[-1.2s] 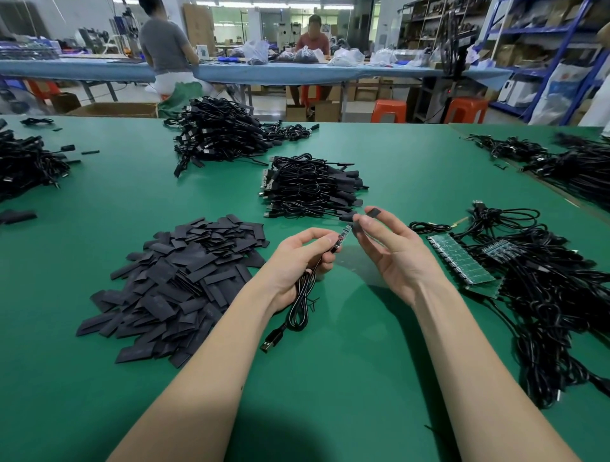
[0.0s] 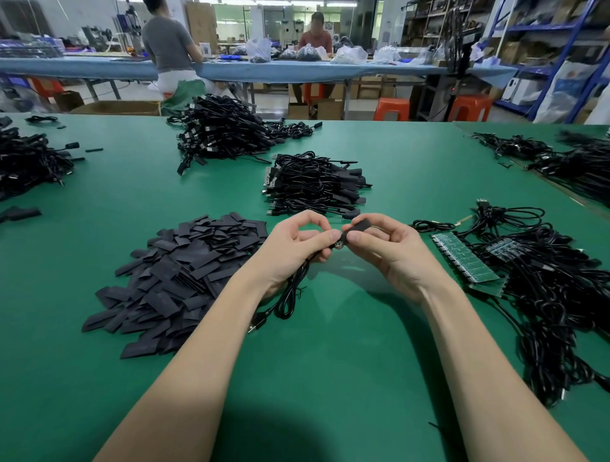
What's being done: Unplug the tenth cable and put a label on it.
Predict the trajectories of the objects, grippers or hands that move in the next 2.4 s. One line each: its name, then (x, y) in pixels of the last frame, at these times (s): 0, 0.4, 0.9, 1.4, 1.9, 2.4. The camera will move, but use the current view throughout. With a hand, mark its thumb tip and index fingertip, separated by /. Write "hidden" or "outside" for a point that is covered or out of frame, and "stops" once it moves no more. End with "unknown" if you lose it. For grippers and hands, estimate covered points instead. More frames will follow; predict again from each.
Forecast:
coiled black USB cable: (288, 295) (300, 292) (302, 290) (304, 289) (310, 287) (320, 209)
left hand: (338, 236)/(331, 235) (344, 250)/(345, 244) (347, 246)/(342, 241) (345, 244)/(342, 236) (350, 238)/(343, 241) (336, 198)/(339, 199)
right hand: (351, 238)/(351, 224) (360, 231)/(359, 223) (357, 233)/(351, 227) (351, 222)/(351, 205) (353, 221)/(356, 212) (374, 221)/(368, 223)

